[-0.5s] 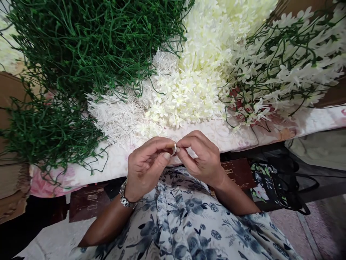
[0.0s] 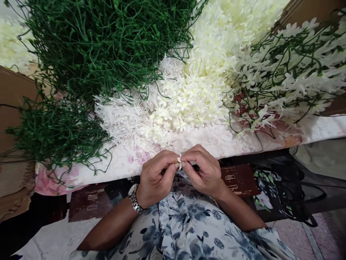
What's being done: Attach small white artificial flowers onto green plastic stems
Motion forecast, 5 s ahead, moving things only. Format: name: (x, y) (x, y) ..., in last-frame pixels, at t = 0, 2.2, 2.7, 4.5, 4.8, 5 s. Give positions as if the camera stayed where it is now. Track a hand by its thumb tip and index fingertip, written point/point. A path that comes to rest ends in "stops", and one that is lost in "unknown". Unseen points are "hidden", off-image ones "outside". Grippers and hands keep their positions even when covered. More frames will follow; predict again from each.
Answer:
black floral handbag: (271, 194) (266, 182) (289, 192) (222, 182) stops
left hand: (176, 165)/(182, 163) (221, 190)/(243, 194) (224, 193)/(224, 195) (225, 169)/(222, 165) stops
right hand: (184, 162)/(182, 163) (276, 186)/(281, 187) (310, 206)/(307, 206) (228, 174)/(225, 172) (226, 176)/(223, 174) (226, 178)/(223, 175)

